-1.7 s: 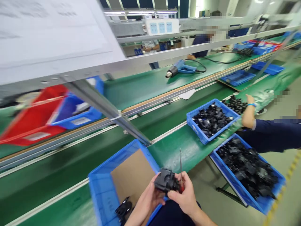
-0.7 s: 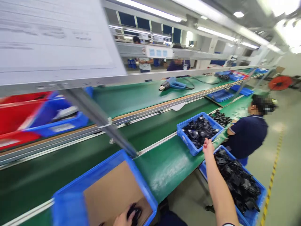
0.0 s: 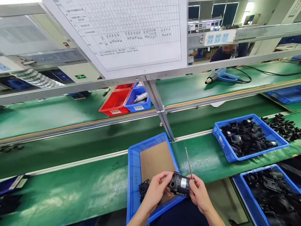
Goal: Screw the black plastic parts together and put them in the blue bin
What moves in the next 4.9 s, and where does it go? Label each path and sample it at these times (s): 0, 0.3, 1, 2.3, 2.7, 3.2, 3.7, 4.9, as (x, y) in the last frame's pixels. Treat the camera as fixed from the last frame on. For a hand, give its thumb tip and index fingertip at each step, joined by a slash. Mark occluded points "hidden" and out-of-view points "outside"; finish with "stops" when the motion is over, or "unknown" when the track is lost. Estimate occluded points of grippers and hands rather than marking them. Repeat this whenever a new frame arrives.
red-handled screwdriver: (190, 171) (193, 174) (204, 197) (201, 192) (203, 174) (249, 147) hidden (201, 208)
black plastic pump housing: (179, 184) (182, 186) (184, 193) (183, 191) (189, 180) (247, 139) hidden hidden
black plastic pump housing: hidden hidden hidden hidden (154, 200) (157, 195) (161, 190) (177, 215)
left hand: (173, 174)/(176, 176) (176, 174)/(178, 177) (184, 211)/(180, 182) (183, 207)/(179, 185) (179, 191)/(177, 176) unknown
right hand: (189, 179)/(185, 181) (189, 186)/(188, 187) (190, 200)/(195, 196) (188, 202)/(191, 195) (198, 181)/(200, 185) (245, 139)/(244, 142) unknown

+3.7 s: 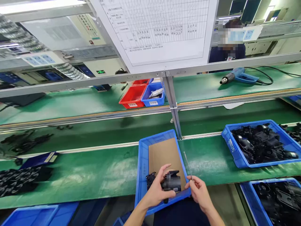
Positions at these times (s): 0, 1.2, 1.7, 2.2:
red-handled screwdriver: hidden (211, 206) (197, 192) (185, 180)
black plastic pump housing: (171, 183) (189, 208) (193, 200) (190, 173)
left hand: (175, 193)/(171, 166) outside/(185, 191) (179, 209)/(186, 183) (187, 180)/(185, 164)

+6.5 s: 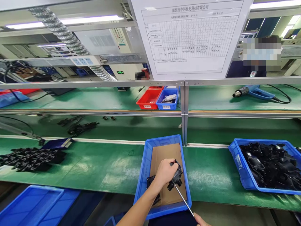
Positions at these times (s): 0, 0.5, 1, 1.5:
red-handled screwdriver: hidden (205, 195) (217, 186) (269, 174)
black plastic pump housing: (175, 175) (177, 168) (206, 191) hidden
left hand: (175, 164)/(177, 169) (177, 161)/(180, 164) (204, 200)/(204, 179) (159, 182)/(158, 177)

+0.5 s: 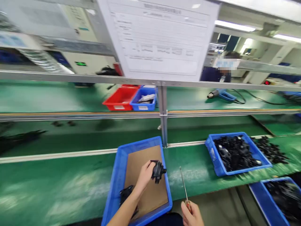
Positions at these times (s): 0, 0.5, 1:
red-handled screwdriver: (185, 191) (196, 180) (235, 161)
black plastic pump housing: (158, 171) (186, 188) hidden
left hand: (157, 163)/(161, 166) (185, 196)/(185, 177) (138, 191)/(136, 185)
right hand: (182, 203)/(181, 214) (192, 184)/(188, 190) (234, 158)/(231, 156)

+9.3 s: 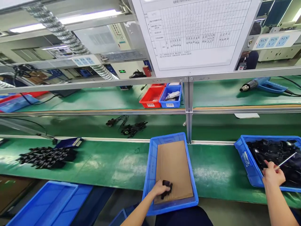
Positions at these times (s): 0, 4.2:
black plastic pump housing: (166, 188) (170, 173)
left hand: (172, 182)/(170, 185) (167, 170)/(166, 159)

